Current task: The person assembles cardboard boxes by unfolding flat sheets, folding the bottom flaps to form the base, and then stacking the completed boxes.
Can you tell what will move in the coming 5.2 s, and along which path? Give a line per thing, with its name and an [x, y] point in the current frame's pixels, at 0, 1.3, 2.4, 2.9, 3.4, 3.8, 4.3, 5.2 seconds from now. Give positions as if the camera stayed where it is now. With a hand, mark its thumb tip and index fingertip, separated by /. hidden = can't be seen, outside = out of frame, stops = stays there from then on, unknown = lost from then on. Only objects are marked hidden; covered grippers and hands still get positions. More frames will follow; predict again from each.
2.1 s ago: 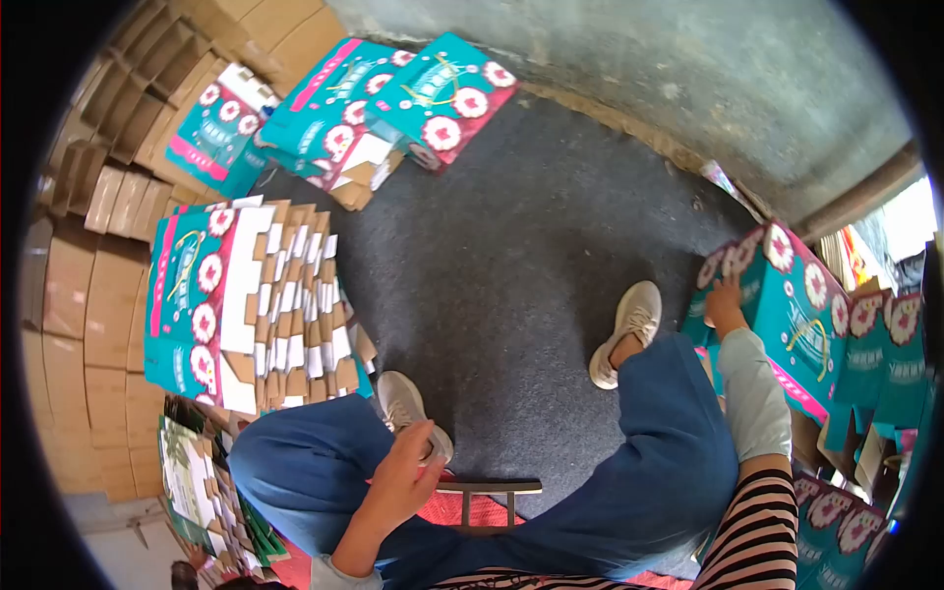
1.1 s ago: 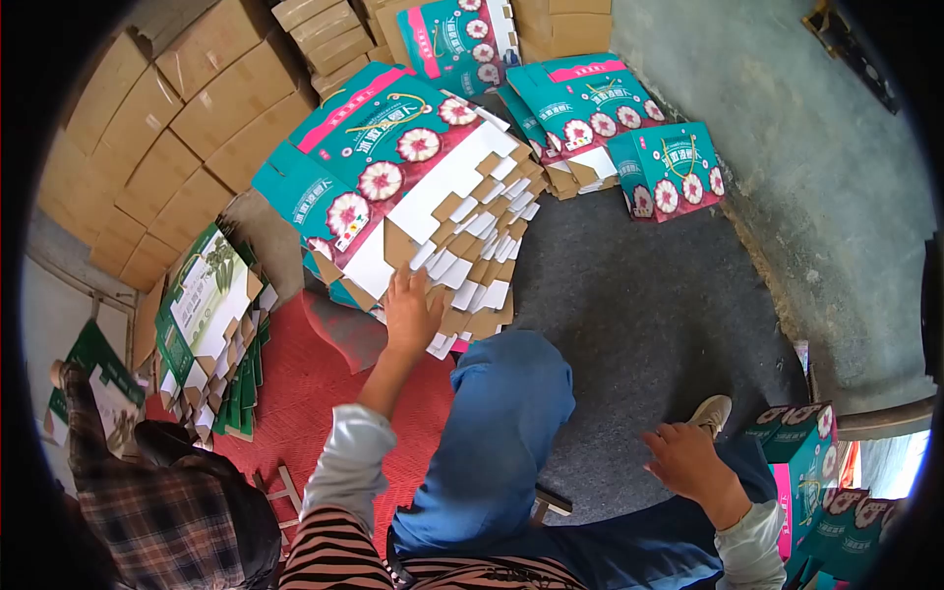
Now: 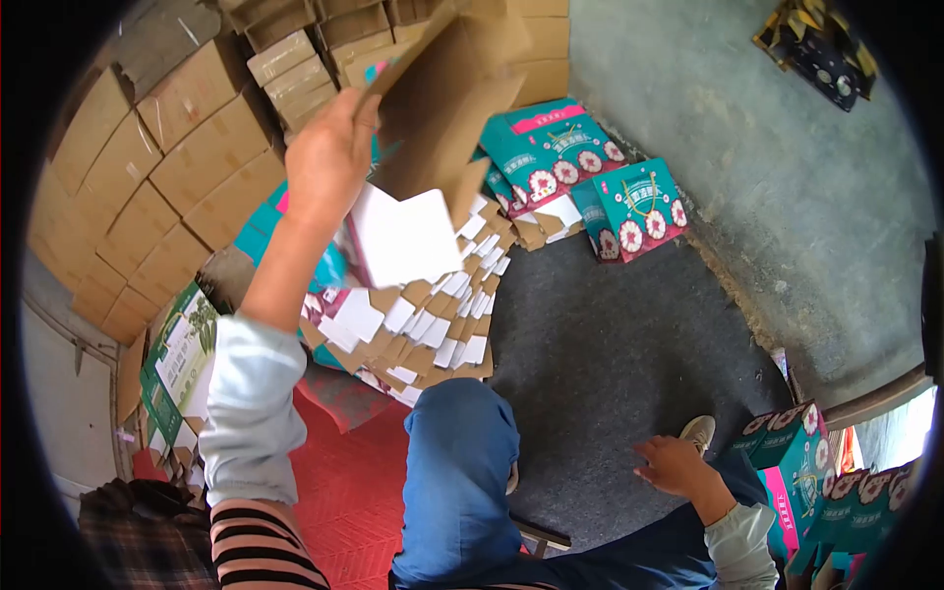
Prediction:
teal and pink cardboard gift box: [413, 162] [671, 386] [689, 425] [694, 434] [680, 436] [682, 437] [656, 401] [650, 395]
left hand: [376, 106]/[362, 102] [619, 478]/[640, 450] [644, 517]/[674, 482] [654, 525]/[664, 485] [652, 507]/[664, 476] [668, 526]/[683, 497] [633, 450]/[624, 420] [631, 452]/[630, 418]
right hand: [637, 473]/[639, 449] [712, 363]/[712, 349] [752, 355]/[759, 336] [757, 348]/[775, 321] [725, 390]/[727, 388] [735, 391]/[733, 389] [748, 376]/[732, 408] [681, 436]/[683, 403]

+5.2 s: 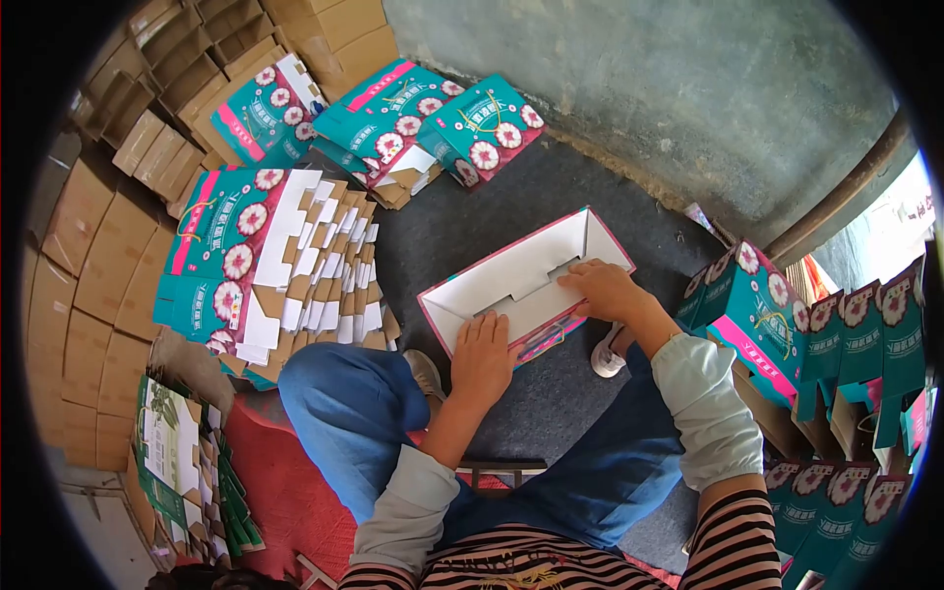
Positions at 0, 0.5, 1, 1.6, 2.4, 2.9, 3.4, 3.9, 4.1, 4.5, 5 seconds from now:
teal and pink cardboard gift box: [527, 288] [523, 296] [503, 220] [518, 301] [525, 309] [523, 318] [516, 320] stops
left hand: [521, 350]/[502, 316] [406, 300]/[444, 321] [420, 326]/[415, 290] [409, 334]/[418, 321] [470, 337]/[452, 328] [422, 345]/[418, 327] [460, 329]/[462, 332] [466, 344]/[456, 334] [465, 344]/[455, 335] [463, 342]/[455, 335] [453, 325]/[425, 319]
right hand: [576, 316]/[562, 283] [610, 209]/[604, 231] [658, 195]/[634, 225] [607, 262]/[598, 264] [588, 237]/[593, 254] [580, 298]/[583, 258] [574, 308]/[565, 264] [575, 287]/[578, 258] [590, 269]/[607, 262] [578, 334]/[580, 317] [566, 304]/[596, 273]

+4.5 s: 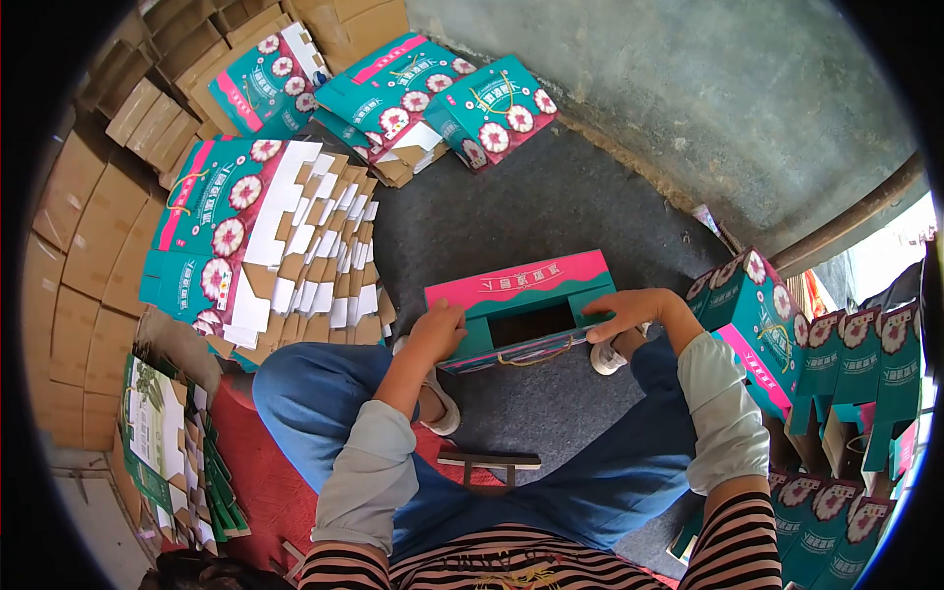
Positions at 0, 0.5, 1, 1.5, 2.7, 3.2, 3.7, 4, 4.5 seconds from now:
teal and pink cardboard gift box: [522, 310] [521, 310] [575, 266] [782, 307] [793, 307] stops
teal and pink cardboard gift box: [230, 236] [230, 236] [230, 236] [230, 236] [230, 236] [232, 231] [216, 224] [213, 180] [456, 204]
left hand: [465, 334]/[458, 327] [457, 317]/[426, 308] [510, 302]/[495, 292] [740, 327]/[735, 286] [272, 314]/[248, 303] [283, 263]/[250, 246] [243, 240]/[238, 235] [157, 163]/[154, 169] [383, 218]/[378, 220]
right hand: [590, 336]/[590, 316] [576, 301]/[606, 270] [657, 254]/[681, 229] [798, 396]/[815, 395] [717, 323]/[715, 304] [609, 344]/[607, 314] [604, 348]/[604, 320] [595, 333]/[592, 311] [522, 203]/[525, 191]

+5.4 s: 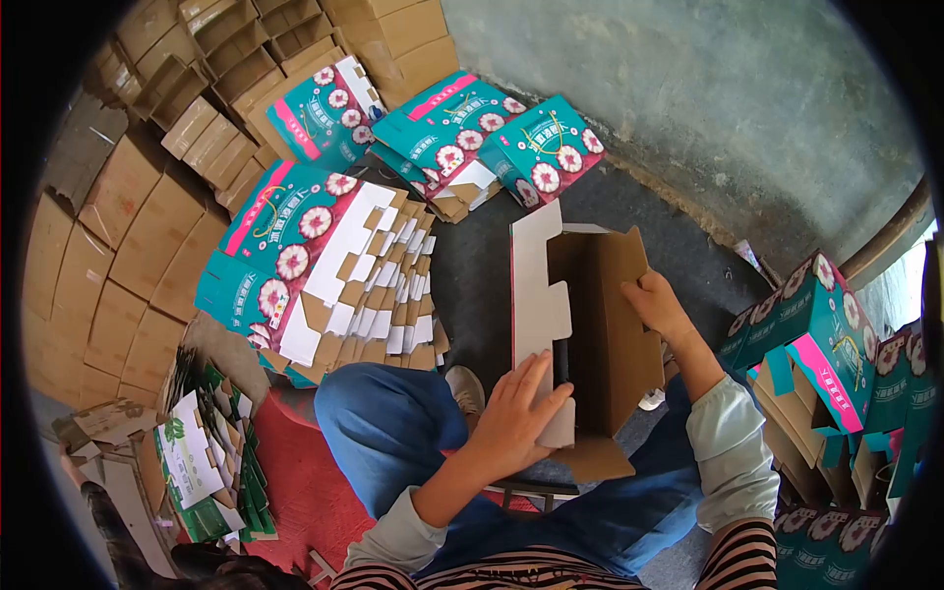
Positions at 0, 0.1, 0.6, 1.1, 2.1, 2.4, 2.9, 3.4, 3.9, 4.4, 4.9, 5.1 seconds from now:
teal and pink cardboard gift box: [584, 336] [583, 343] [577, 353] [593, 357] [584, 352] [584, 351] [581, 341] [587, 342] [588, 347] stops
left hand: [547, 443]/[569, 389] [551, 451]/[571, 402] [572, 456]/[577, 404] [579, 472]/[590, 412] [562, 462]/[560, 424] [574, 439]/[567, 407] [580, 443]/[576, 412] [554, 400]/[536, 368] [582, 419]/[567, 378] [581, 421]/[571, 389] [476, 350]/[501, 377] [484, 360]/[504, 358]
right hand: [625, 286]/[618, 275] [623, 289]/[616, 276] [616, 272]/[618, 235] [607, 256]/[617, 254] [587, 288]/[598, 272] [603, 284]/[608, 274] [647, 275]/[650, 274] [672, 298]/[686, 306] [639, 387]/[624, 338] [638, 386]/[630, 349] [664, 262]/[649, 293] [686, 246]/[658, 281]

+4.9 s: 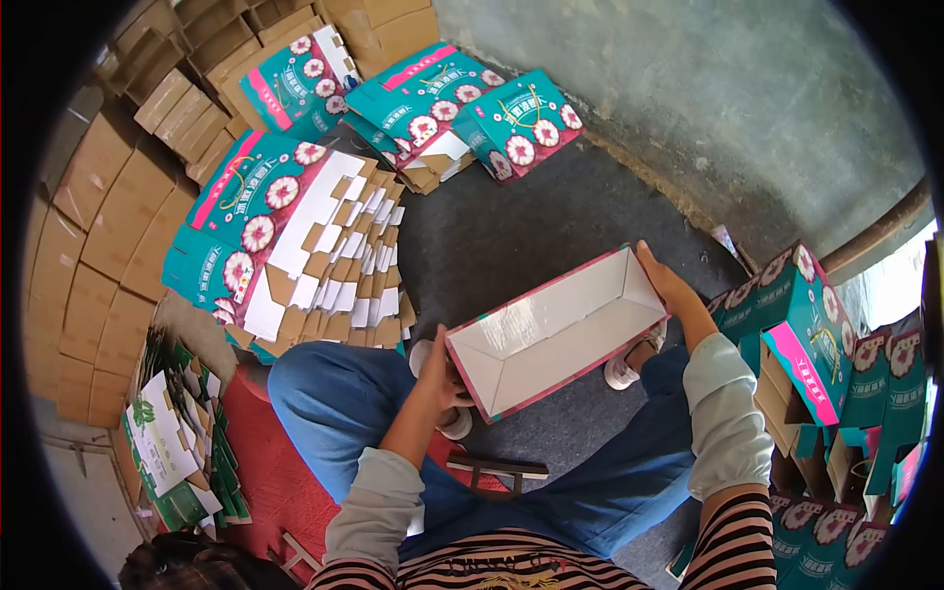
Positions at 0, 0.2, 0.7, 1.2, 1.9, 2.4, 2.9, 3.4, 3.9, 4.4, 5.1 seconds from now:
teal and pink cardboard gift box: [555, 332] [559, 328] [540, 311] [554, 335] [552, 329] [557, 332] [548, 338] stops
left hand: [441, 323]/[468, 352] [449, 334]/[470, 332] [410, 339]/[434, 331] [469, 351]/[453, 344] [506, 364]/[474, 351] [465, 363]/[462, 353] [482, 364]/[476, 348] [502, 372]/[493, 350] [501, 371]/[490, 352] [501, 371]/[491, 353] [496, 387]/[479, 356]
right hand: [640, 239]/[622, 270] [664, 224]/[633, 259] [637, 269]/[622, 269] [623, 289]/[634, 292] [627, 252]/[628, 265] [618, 274]/[628, 269] [601, 321]/[591, 273] [596, 322]/[587, 277] [622, 281]/[634, 266] [614, 325]/[617, 319] [609, 319]/[621, 277]

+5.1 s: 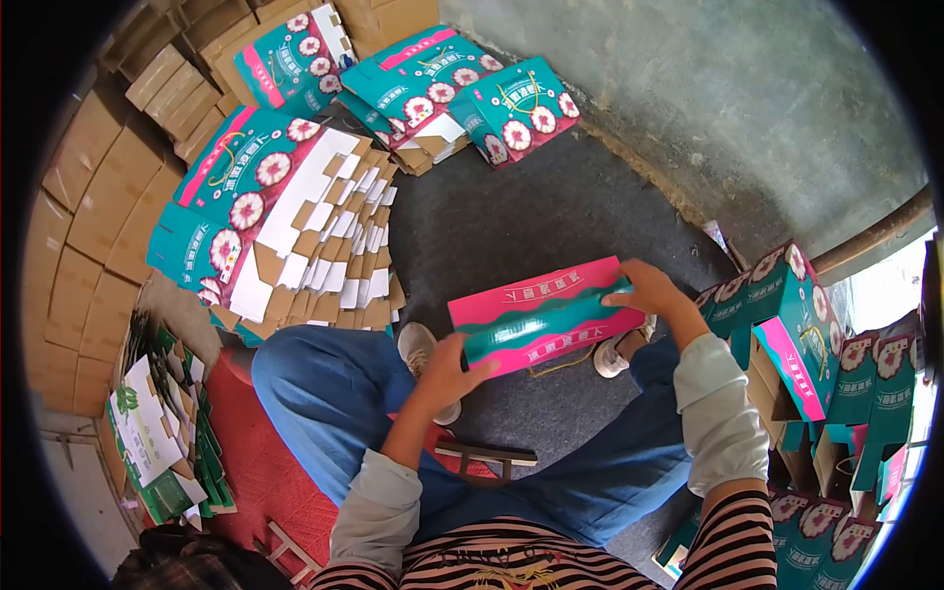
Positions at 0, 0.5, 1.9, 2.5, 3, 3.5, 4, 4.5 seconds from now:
teal and pink cardboard gift box: [543, 317] [554, 290] [832, 309] stops
teal and pink cardboard gift box: [248, 211] [248, 211] [248, 211] [248, 211] [251, 209] [239, 193] [432, 156] [551, 284]
left hand: [492, 371]/[474, 339] [489, 331]/[476, 324] outside [364, 513]/[369, 487] [292, 254]/[261, 228] [253, 201]/[250, 190] [359, 76]/[349, 86] [509, 296]/[500, 257]
right hand: [605, 306]/[617, 265] [629, 270]/[655, 259] [747, 430]/[761, 409] [551, 293]/[532, 271] [544, 348]/[535, 317] [546, 352]/[538, 321] [589, 237]/[574, 229] [574, 286]/[566, 281]

